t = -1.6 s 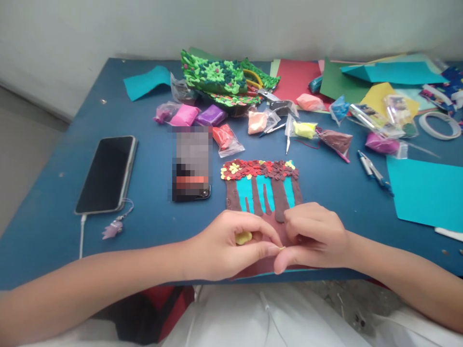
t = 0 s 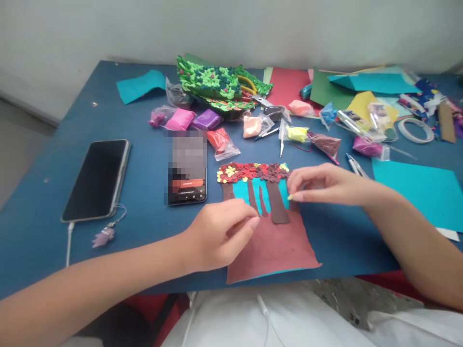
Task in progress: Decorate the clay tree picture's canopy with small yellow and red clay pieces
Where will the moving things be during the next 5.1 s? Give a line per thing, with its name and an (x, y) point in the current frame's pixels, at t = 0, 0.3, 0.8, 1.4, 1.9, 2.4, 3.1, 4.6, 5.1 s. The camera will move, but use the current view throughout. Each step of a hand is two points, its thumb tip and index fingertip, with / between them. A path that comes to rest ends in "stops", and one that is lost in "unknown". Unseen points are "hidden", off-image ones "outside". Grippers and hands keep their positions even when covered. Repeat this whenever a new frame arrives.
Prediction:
yellow clay lump: hidden hidden hidden hidden hidden (241, 209) (254, 233) (246, 217) (251, 228)
small yellow clay petal: (291, 198) (291, 164) (288, 163) (286, 163) (286, 163) (293, 160) stops
left hand: (254, 218)/(256, 227) (252, 226)/(250, 234) (253, 223)/(249, 233) (252, 225)/(249, 233) (253, 224)/(249, 234) (244, 211)/(262, 210) (258, 239)/(283, 213) (250, 220)/(262, 222) (260, 230)/(264, 234)
right hand: (293, 200)/(293, 201) (292, 167)/(295, 168) (287, 168)/(291, 169) (286, 168)/(290, 167) (284, 168)/(289, 165) (296, 167)/(296, 173) (284, 247)/(259, 237) (297, 227)/(291, 219) (292, 205)/(292, 209)

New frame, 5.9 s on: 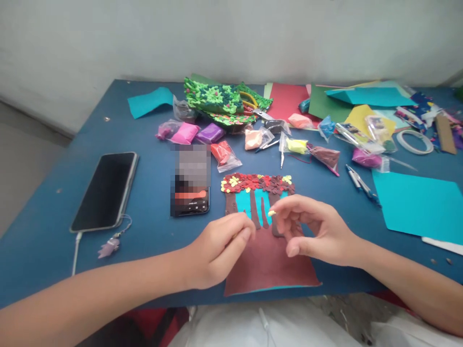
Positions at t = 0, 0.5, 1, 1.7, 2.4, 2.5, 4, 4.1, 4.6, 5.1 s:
yellow clay lump: (233, 236) (223, 222) (226, 221) (230, 233) (229, 239) (232, 243) hidden hidden hidden hidden
small yellow clay petal: (271, 213) (251, 217) (251, 223) (258, 236) (260, 231) (259, 230) (291, 179) stops
left hand: (248, 230)/(248, 248) (250, 211)/(251, 229) (255, 215)/(249, 228) (263, 229)/(259, 238) (252, 238)/(256, 229) (253, 239)/(257, 232) (247, 229)/(253, 231) stops
right hand: (287, 251)/(272, 215) (259, 247)/(253, 218) (264, 241)/(256, 217) (267, 239)/(263, 237) (269, 235)/(262, 233) (268, 235)/(261, 233) (287, 183)/(296, 183) (286, 182)/(295, 183) (286, 180)/(305, 182) (280, 182)/(303, 182)

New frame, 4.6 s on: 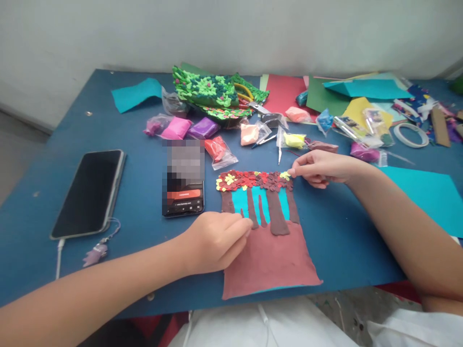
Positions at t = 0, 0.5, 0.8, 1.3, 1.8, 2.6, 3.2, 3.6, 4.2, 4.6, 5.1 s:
yellow clay lump: hidden hidden hidden hidden hidden (242, 255) (239, 238) (238, 228) (237, 234) (242, 219) (246, 222)
left hand: (244, 231)/(249, 232) (244, 231)/(250, 233) (245, 231)/(251, 232) (238, 230)/(256, 230) (238, 235)/(248, 248) (264, 276)/(228, 264) (238, 224)/(258, 223) (235, 224)/(253, 230) (242, 226)/(234, 249) (247, 212)/(235, 217) (244, 222)/(250, 214)
right hand: (285, 177)/(304, 178) (279, 179)/(302, 178) (280, 179)/(303, 179) (289, 173)/(300, 176) (294, 169)/(301, 176) stops

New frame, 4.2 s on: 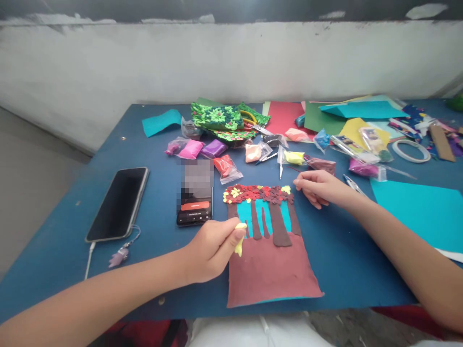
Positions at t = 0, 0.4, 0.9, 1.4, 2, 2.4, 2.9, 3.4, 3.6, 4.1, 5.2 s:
yellow clay lump: (240, 238) (244, 226) (248, 229) (253, 239) (249, 224) (249, 224) (241, 226) (249, 216) (250, 231) (234, 218) (234, 221)
left hand: (244, 231)/(238, 253) (249, 219)/(239, 224) (247, 229)/(252, 222) (252, 234)/(253, 245) (252, 228)/(249, 225) (250, 222)/(259, 218) (247, 224)/(232, 239) (248, 220)/(251, 234) (249, 229)/(247, 238) (242, 220)/(231, 253) (238, 226)/(229, 254)

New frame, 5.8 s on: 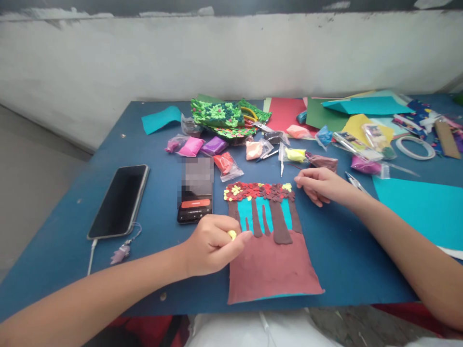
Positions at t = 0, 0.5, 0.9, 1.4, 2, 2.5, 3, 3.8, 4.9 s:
yellow clay lump: (232, 234) (228, 233) (232, 230) (232, 235) (225, 232) (229, 227) (230, 225) (237, 240) (237, 228)
left hand: (246, 233)/(216, 256) (240, 226)/(211, 255) (243, 229)/(228, 266) (239, 233)/(210, 252) (238, 226)/(212, 261) (234, 229)/(230, 259) (232, 227)/(236, 253) (246, 240)/(241, 264) (249, 231)/(248, 244)

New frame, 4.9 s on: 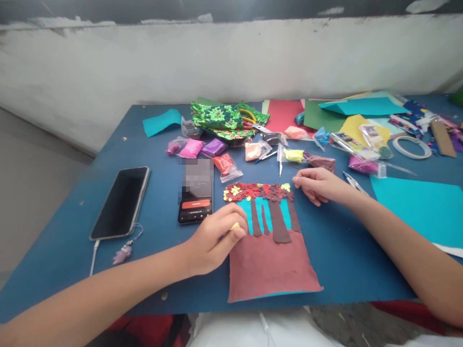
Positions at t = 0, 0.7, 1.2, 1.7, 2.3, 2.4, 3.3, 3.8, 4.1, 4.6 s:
yellow clay lump: (236, 227) (242, 227) (251, 243) (248, 242) (245, 241) (248, 239) hidden hidden hidden (266, 277)
left hand: (247, 228)/(247, 242) (245, 230)/(247, 231) (252, 242)/(250, 255) (261, 268)/(224, 271) (249, 242)/(258, 242) (252, 242)/(260, 242) (284, 322)/(289, 283) (283, 324)/(285, 312) (274, 299)/(277, 298) (269, 285)/(275, 297)
right hand: (290, 180)/(297, 187) (290, 181)/(297, 188) (290, 181)/(298, 187) (290, 182)/(297, 189) (271, 251)/(278, 249) (271, 259)/(273, 252) (270, 268)/(260, 250) (265, 282)/(259, 268) (260, 296)/(257, 259) (260, 317)/(260, 255)

